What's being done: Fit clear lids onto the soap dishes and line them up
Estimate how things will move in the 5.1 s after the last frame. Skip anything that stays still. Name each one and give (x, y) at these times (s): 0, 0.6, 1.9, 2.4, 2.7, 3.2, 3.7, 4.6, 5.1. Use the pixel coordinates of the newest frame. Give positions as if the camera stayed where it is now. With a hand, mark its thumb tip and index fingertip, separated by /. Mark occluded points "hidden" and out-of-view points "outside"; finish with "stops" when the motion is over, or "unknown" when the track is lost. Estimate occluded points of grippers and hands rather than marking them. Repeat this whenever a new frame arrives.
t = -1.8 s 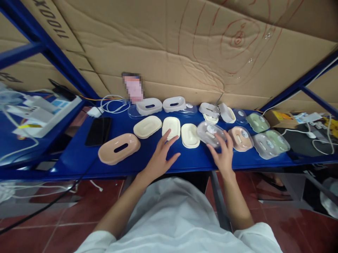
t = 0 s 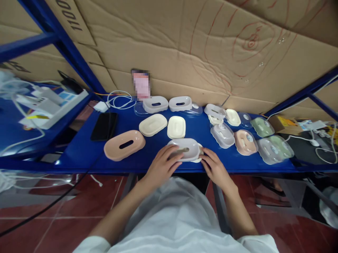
lilac slotted soap dish: (184, 149) (199, 142) (172, 152) (173, 151) (177, 154) (176, 154) (176, 154) (204, 125) (204, 125)
clear lid: (195, 108) (195, 108) (194, 108) (193, 118) (177, 151) (177, 152) (177, 152) (204, 124) (204, 124)
lilac slotted soap dish: (215, 111) (215, 111) (215, 111) (215, 111) (215, 111) (215, 111) (215, 111) (212, 109) (176, 150)
left hand: (179, 163)/(184, 156) (189, 157)/(195, 149) (167, 163)/(171, 156) (167, 162)/(170, 157) (170, 165)/(168, 146) (169, 165)/(169, 152) (170, 166)/(170, 151) (169, 162)/(172, 153) (171, 167)/(175, 156)
right hand: (205, 163)/(199, 158) (205, 156)/(202, 147) (196, 117)/(196, 107) (198, 127)/(200, 121) (188, 165)/(181, 155) (185, 166)/(177, 157) (185, 168)/(177, 159) (212, 114)/(212, 111) (178, 163)/(173, 159)

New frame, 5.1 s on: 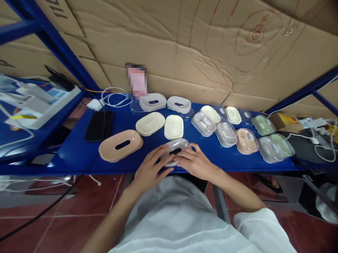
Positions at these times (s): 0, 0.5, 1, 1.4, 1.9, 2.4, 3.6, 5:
lilac slotted soap dish: (175, 150) (174, 151) (162, 142) (183, 150) (186, 152) (181, 155) (179, 156) (217, 111)
cream oval tray: (211, 114) (208, 111) (186, 150) (188, 161) hidden hidden hidden hidden
clear lid: (221, 112) (221, 112) (221, 112) (221, 112) (221, 112) (218, 112) (180, 155) (217, 109)
left hand: (170, 168)/(174, 156) (168, 165)/(174, 158) (155, 159)/(157, 151) (174, 163)/(179, 155) (178, 164)/(181, 157) (174, 166)/(176, 160) (173, 167)/(174, 151) (171, 162)/(175, 153)
right hand: (178, 164)/(172, 160) (210, 113)/(212, 113) (191, 153)/(191, 149) (193, 164)/(192, 149) (194, 166)/(190, 157) (210, 113)/(220, 108) (186, 168)/(178, 159) (219, 110)/(221, 106)

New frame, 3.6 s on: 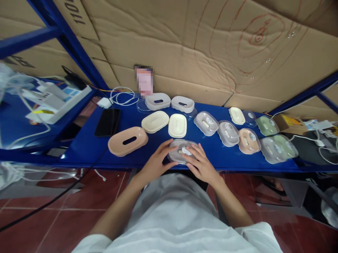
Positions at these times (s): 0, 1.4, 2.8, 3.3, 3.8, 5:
lilac slotted soap dish: (182, 152) (220, 111) stops
clear lid: (183, 150) (220, 109) stops
peach slotted soap dish: (128, 141) (128, 141) (182, 148) (182, 151) (183, 152) (182, 157)
cream oval tray: (237, 116) (237, 116) (193, 158) hidden hidden hidden
clear lid: (250, 119) (250, 119) (250, 119) (250, 119) (245, 118) (182, 154)
left hand: (176, 162)/(178, 147) (174, 158)/(178, 149) (183, 161)/(191, 155) (177, 164)/(183, 156) (177, 165)/(183, 157) (175, 167)/(175, 152)
right hand: (188, 164)/(181, 155) (221, 110)/(224, 106) (191, 164)/(189, 150) (198, 160)/(192, 152) (236, 117)/(249, 116) (187, 170)/(179, 164)

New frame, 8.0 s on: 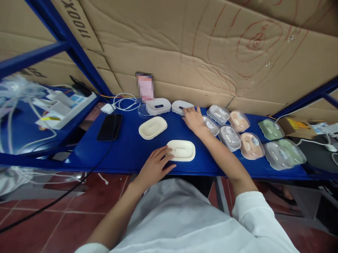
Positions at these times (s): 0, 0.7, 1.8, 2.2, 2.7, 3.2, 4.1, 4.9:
lilac slotted soap dish: (182, 108) (177, 149) (176, 154) (176, 153) (175, 152) (184, 118) stops
clear lid: (189, 118) (189, 118) (175, 153) (175, 151) (174, 150) (184, 117) stops
cream oval tray: (153, 128) (153, 128) (153, 128) (153, 128) (153, 128) (161, 134) (177, 160) hidden
lilac slotted soap dish: (158, 106) (158, 106) (158, 106) (158, 106) (158, 106) (158, 106) (175, 148) (181, 146)
left hand: (174, 164)/(175, 159) (171, 160)/(173, 155) (170, 162)/(171, 147) (170, 162)/(171, 148) (170, 163)/(169, 148) (157, 142)/(162, 138) (171, 164)/(176, 159) (172, 150)/(174, 147)
right hand: (184, 116)/(184, 110) (186, 164)/(176, 158) (185, 163)/(178, 152) (183, 163)/(175, 153) (183, 165)/(176, 155) (172, 147)/(164, 135) (187, 161)/(182, 147) (188, 159)/(182, 153)

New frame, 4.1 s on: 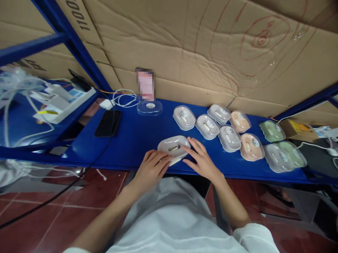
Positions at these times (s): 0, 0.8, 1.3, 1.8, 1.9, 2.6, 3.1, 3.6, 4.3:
lilac slotted soap dish: (174, 147) (180, 145) (179, 144) (176, 135) (176, 136) (177, 135) stops
clear lid: (150, 108) (150, 108) (159, 117) (175, 132) stops
left hand: (169, 163)/(174, 158) (170, 148)/(172, 146) (161, 125)/(160, 116) (171, 138)/(175, 125) (170, 138)/(176, 127) (177, 145)/(182, 126) (179, 143)/(181, 125) stops
right hand: (185, 160)/(181, 146) (186, 158)/(181, 152) (186, 157)/(186, 141) (183, 145)/(184, 130) (185, 142)/(187, 130) (183, 144)/(179, 130) (184, 142)/(178, 132) (185, 141)/(179, 130) (186, 141)/(182, 128)

